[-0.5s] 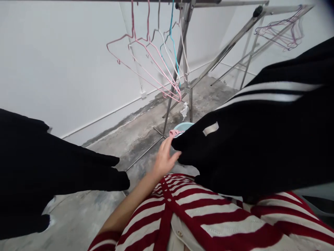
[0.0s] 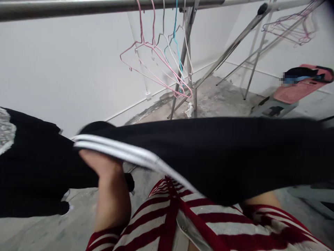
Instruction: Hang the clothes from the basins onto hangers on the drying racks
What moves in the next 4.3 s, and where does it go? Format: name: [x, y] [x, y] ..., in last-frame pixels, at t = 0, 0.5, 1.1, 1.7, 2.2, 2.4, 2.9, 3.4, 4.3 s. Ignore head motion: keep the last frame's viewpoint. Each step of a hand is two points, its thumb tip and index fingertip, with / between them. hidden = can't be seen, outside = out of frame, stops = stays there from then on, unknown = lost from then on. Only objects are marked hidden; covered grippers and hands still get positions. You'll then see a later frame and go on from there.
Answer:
black top with white-striped collar: hidden [108, 169] [127, 176] [145, 169] [137, 186] [130, 190] [128, 206] [118, 208] [134, 164]
pink hanger: [150, 67] [150, 67] [150, 67] [150, 67] [150, 67] [150, 67] [150, 67] [155, 83] [157, 159]

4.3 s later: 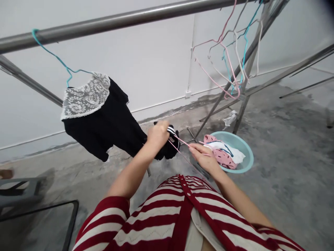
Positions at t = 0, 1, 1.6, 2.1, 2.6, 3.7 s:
black top with white-striped collar: [167, 145] [179, 153] [169, 159] [161, 168] [168, 146] [185, 148]
pink hanger: [185, 150] [205, 137] [211, 144] [202, 155] [156, 135] [186, 133]
left hand: [164, 130]/[166, 128] [177, 134]/[172, 136] [166, 142]/[164, 142] [148, 153]/[147, 151] [120, 143]/[118, 137] [148, 135]/[148, 130]
right hand: [190, 148]/[187, 149] [238, 129]/[236, 125] [174, 160]/[171, 148] [174, 153]/[173, 154] [212, 109]/[209, 115] [219, 135]/[216, 135]

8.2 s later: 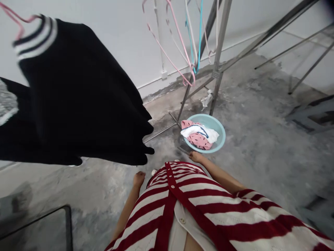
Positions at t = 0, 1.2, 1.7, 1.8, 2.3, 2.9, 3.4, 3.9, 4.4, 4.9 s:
white top with blue trim: [201, 132] hidden [223, 126] [225, 129] [170, 153] [153, 148] [137, 164] [134, 165] [152, 167] [152, 143]

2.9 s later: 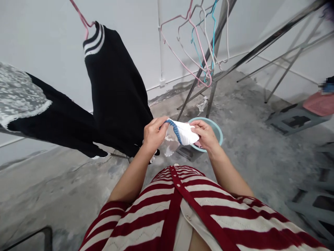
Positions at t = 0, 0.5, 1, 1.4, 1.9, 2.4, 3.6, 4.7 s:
white top with blue trim: [182, 132] [172, 144] [170, 144] [186, 145] [179, 129] [175, 109] [201, 126] [187, 140]
left hand: [166, 123]/[170, 119] [188, 122]/[187, 124] [170, 123]/[169, 125] [176, 144]/[176, 143] [173, 114]/[181, 116] unknown
right hand: [191, 130]/[191, 126] [179, 136]/[181, 121] [175, 134]/[174, 133] [182, 124]/[181, 127] [199, 123]/[197, 124] [174, 134]/[177, 127] [208, 108]/[204, 106] [200, 122]/[197, 116]

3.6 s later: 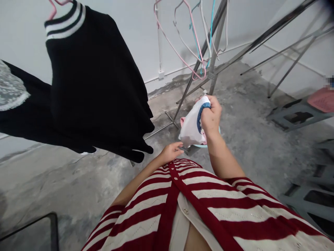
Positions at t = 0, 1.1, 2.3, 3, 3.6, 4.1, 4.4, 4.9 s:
white top with blue trim: [194, 122] [177, 137] [162, 146] [150, 160] [156, 156] [152, 130] [159, 126] [165, 125]
pink hanger: [181, 33] [181, 33] [181, 33] [181, 33] [180, 33] [194, 130] [185, 137] [186, 133]
left hand: [182, 151]/[183, 142] [156, 135]/[156, 132] [141, 143]/[143, 140] [147, 155]/[151, 154] [148, 147]/[151, 146] [141, 112]/[142, 112] [159, 116]/[159, 114] [141, 118]/[138, 113]
right hand: [203, 104]/[198, 100] [193, 118]/[190, 112] [181, 141]/[174, 141] [185, 39]/[187, 14] [186, 64]/[184, 64] [202, 130]/[197, 126] [183, 135]/[179, 133] [192, 129]/[188, 126]

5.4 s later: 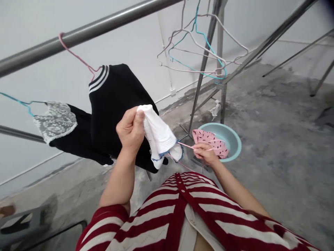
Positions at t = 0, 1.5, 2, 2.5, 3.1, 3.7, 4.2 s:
white top with blue trim: [159, 138] [174, 154] [164, 152] [154, 155] [159, 146] [167, 146] [164, 143]
pink hanger: [185, 152] [186, 144] [187, 125] [153, 135] [152, 137] [144, 137] [156, 137]
left hand: [142, 112]/[145, 109] [177, 139]/[175, 139] [166, 128]/[165, 128] [135, 140]/[137, 139] [131, 143]/[132, 136] [130, 144]/[131, 137] [138, 142]/[139, 135]
right hand: [197, 148]/[196, 146] [192, 138]/[192, 135] [188, 144]/[187, 140] [173, 133]/[170, 134] [195, 127]/[196, 124] [200, 132]/[203, 122] [209, 132]/[205, 122]

